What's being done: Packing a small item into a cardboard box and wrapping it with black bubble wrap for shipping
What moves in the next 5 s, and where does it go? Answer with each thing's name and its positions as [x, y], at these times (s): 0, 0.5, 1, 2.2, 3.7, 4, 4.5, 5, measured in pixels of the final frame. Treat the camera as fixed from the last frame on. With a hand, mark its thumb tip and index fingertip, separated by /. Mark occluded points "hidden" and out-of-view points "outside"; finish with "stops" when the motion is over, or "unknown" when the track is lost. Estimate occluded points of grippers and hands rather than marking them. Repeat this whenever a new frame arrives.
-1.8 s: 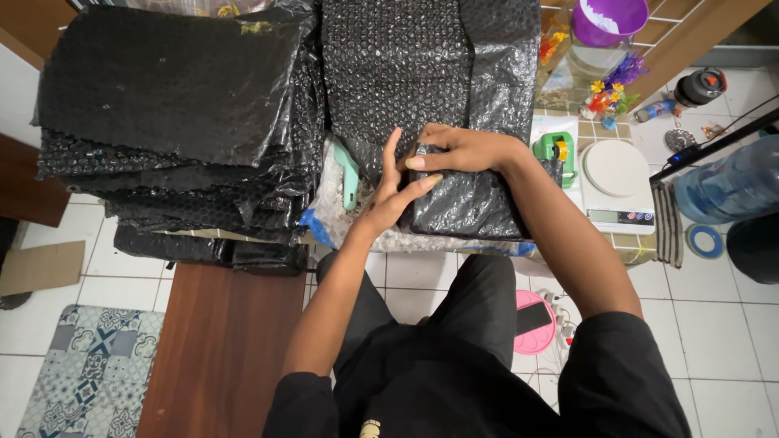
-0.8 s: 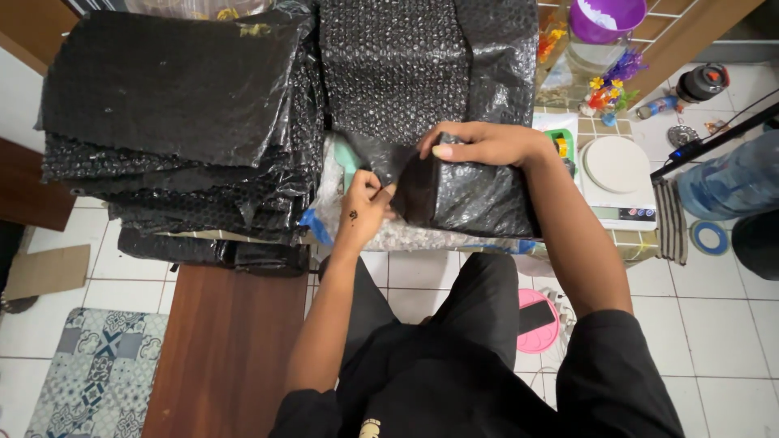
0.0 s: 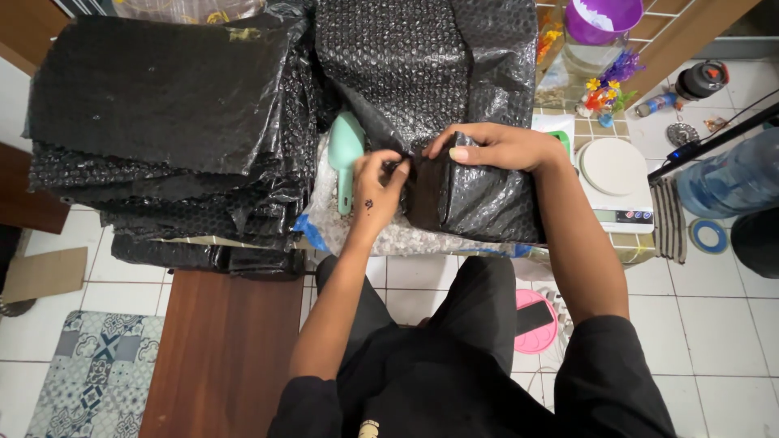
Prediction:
left hand: [407, 164]/[397, 155] [409, 160]/[419, 151] [404, 160]/[413, 156] [430, 156]/[438, 136] [371, 29]/[333, 1] [365, 30]/outside outside [350, 2]/outside
right hand: [453, 153]/[433, 153] [451, 156]/[433, 158] [451, 157]/[432, 157] [454, 158]/[437, 158] [453, 163]/[434, 162] [452, 165]/[433, 163] stops

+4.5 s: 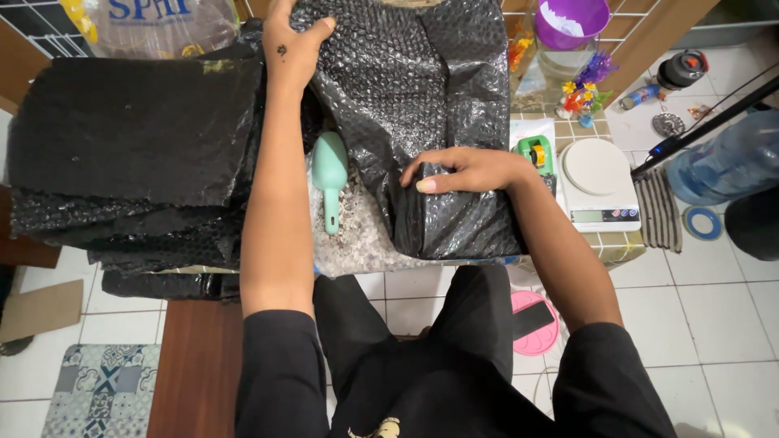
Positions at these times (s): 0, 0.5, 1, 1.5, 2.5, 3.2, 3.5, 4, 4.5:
left hand: [327, 23]/outside [317, 27]/outside [356, 33]/outside [381, 37]/[382, 4] [430, 35]/outside [459, 43]/[477, 5] [410, 35]/outside [395, 28]/[397, 20] [400, 35]/[395, 8]

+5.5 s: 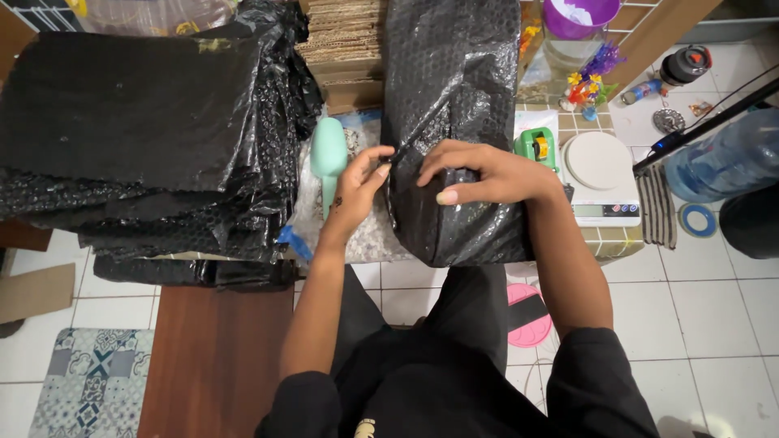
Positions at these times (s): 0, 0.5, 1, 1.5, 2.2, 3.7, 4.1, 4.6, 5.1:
black bubble-wrapped package: [463, 214] [465, 223] [465, 226] [463, 223] [459, 225] [445, 203] [448, 199] [452, 205] [451, 206]
left hand: [388, 169]/[390, 151] [404, 186]/[427, 176] [416, 189]/[437, 169] [416, 171]/[433, 143] [406, 188]/[413, 160] [376, 160]/[377, 152] [385, 163]/[397, 152] [395, 157]/[406, 149] [383, 156]/[396, 150]
right hand: [442, 202]/[425, 186] [447, 217]/[427, 196] [450, 221]/[430, 202] [443, 217]/[421, 197] [432, 222]/[412, 202] [404, 188]/[394, 178] [407, 185]/[389, 156] [401, 193]/[385, 152] [407, 194]/[397, 161]

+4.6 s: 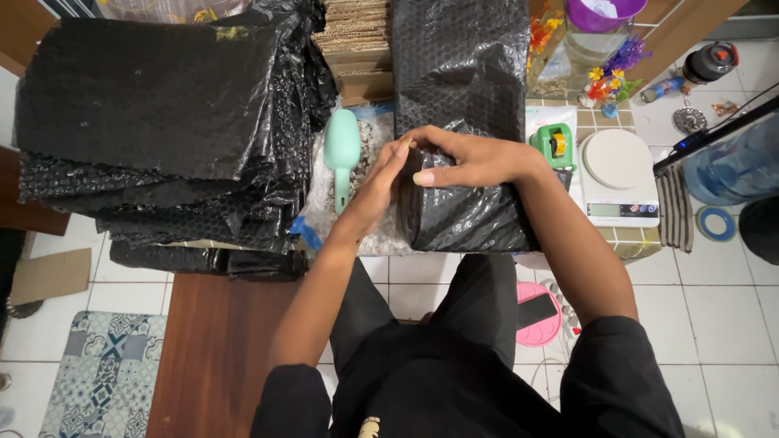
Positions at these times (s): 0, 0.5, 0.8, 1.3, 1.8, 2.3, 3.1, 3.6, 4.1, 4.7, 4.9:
black bubble-wrapped package: [465, 197] [464, 199] [465, 201] [461, 200] [457, 186] [457, 185] [458, 188] [456, 187] stops
left hand: [410, 147]/[420, 140] [397, 147]/[410, 141] [395, 155]/[388, 142] [407, 144]/[411, 120] [397, 117]/[406, 102] [380, 128]/[381, 120] [390, 142]/[403, 138] [405, 116]/[396, 111] [413, 96]/[410, 98] [415, 100]/[413, 101] [410, 111]/[412, 109]
right hand: [416, 183]/[400, 143] [421, 184]/[411, 153] [423, 188]/[417, 162] [407, 193]/[408, 172] [399, 171]/[404, 161] [406, 166]/[413, 159] [408, 169]/[406, 146] [403, 171]/[410, 161] [396, 170]/[414, 172] [395, 168]/[417, 165] [396, 166]/[418, 163]

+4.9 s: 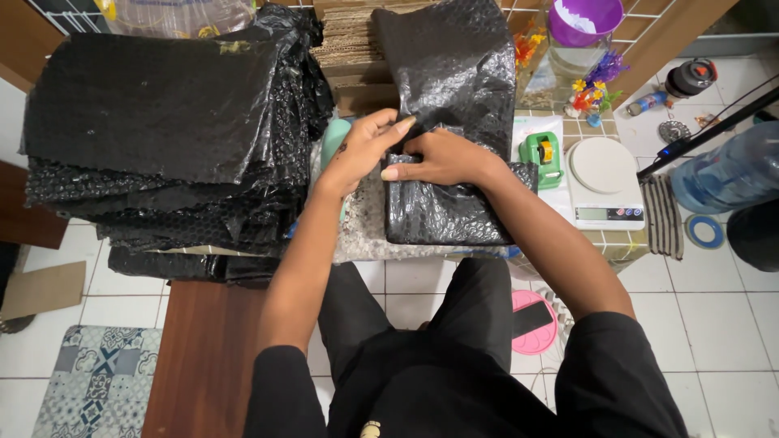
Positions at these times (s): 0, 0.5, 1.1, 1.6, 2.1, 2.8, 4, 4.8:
black bubble-wrapped package: [447, 192] [448, 188] [460, 180] [459, 177] [459, 176] [460, 179] [460, 186] [465, 190]
left hand: [404, 123]/[406, 121] [407, 165]/[403, 116] [405, 163]/[402, 125] [403, 161]/[400, 124] [393, 141]/[400, 130] [410, 165]/[409, 156] [404, 192]/[405, 165] [423, 254]/[412, 205]
right hand: [391, 177]/[413, 174] [403, 158]/[412, 157] [492, 175]/[498, 133] [491, 164]/[501, 141] [489, 165]/[497, 158] [493, 168]/[501, 151] [498, 170]/[506, 156] [502, 168]/[516, 153]

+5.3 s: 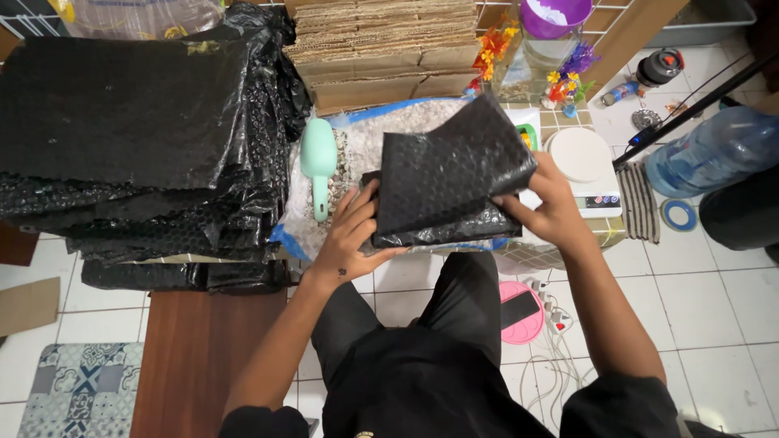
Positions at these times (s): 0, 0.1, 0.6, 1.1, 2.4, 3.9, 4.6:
black bubble-wrapped package: [448, 192] [447, 195] [448, 202] [447, 204] [442, 212] [439, 219] [441, 221]
left hand: [406, 250]/[383, 228] [405, 248]/[387, 225] [402, 250]/[389, 237] [401, 245]/[391, 231] [401, 256]/[404, 250] [380, 155]/[381, 165] [373, 161]/[383, 165]
right hand: [490, 198]/[497, 180] [491, 206]/[497, 189] [494, 234]/[502, 197] [490, 232]/[509, 207] [505, 230]/[519, 233] [497, 219]/[498, 199] [493, 221]/[497, 201]

